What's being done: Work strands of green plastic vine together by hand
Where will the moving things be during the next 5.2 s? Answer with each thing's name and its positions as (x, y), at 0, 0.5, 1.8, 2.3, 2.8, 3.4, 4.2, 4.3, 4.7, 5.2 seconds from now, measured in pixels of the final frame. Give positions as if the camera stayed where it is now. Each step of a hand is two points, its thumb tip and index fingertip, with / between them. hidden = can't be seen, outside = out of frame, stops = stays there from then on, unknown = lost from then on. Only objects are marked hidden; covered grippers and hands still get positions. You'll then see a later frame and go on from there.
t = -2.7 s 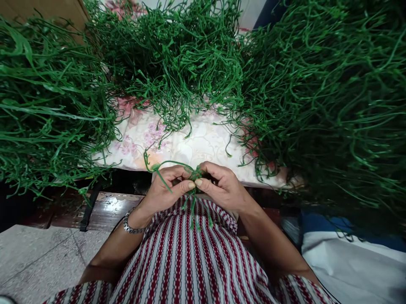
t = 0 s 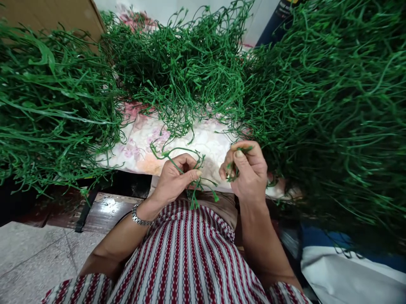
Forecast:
green plastic vine sprig: (192, 173) (193, 175) (192, 175) (192, 177) (189, 181) (188, 190) (182, 175) (183, 175) (185, 186) (195, 205)
left hand: (204, 172)/(192, 171) (203, 169)/(193, 170) (198, 173)/(194, 174) (193, 166)/(185, 169) (195, 169)/(191, 173) (189, 168)/(183, 178) (187, 164)/(187, 165) (187, 164)/(189, 163) (199, 172)/(201, 173) (175, 155)/(171, 162)
right hand: (237, 150)/(235, 150) (209, 165)/(208, 167) (195, 181)/(197, 180) (197, 180)/(193, 179) (192, 183)/(191, 185) (189, 189)/(186, 193) (191, 172)/(190, 172) (190, 172)/(187, 172) (185, 192)/(180, 185) (190, 205)/(194, 212)

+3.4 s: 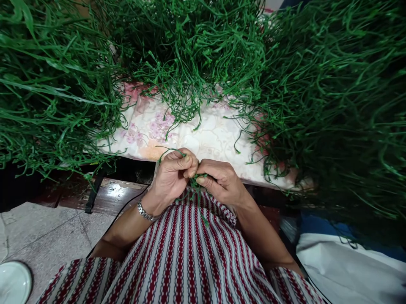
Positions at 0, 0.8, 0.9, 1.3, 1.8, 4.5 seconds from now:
green plastic vine sprig: (195, 178) (189, 162) (190, 163) (192, 174) (203, 194) hidden
left hand: (198, 155)/(190, 166) (194, 151)/(195, 152) (195, 151)/(198, 150) (209, 160)/(211, 160) (182, 141)/(177, 148) (191, 102)/(190, 100)
right hand: (197, 178)/(193, 182) (199, 159)/(197, 160) (198, 160)/(194, 159) (193, 181)/(186, 173) (197, 193)/(201, 200) unknown

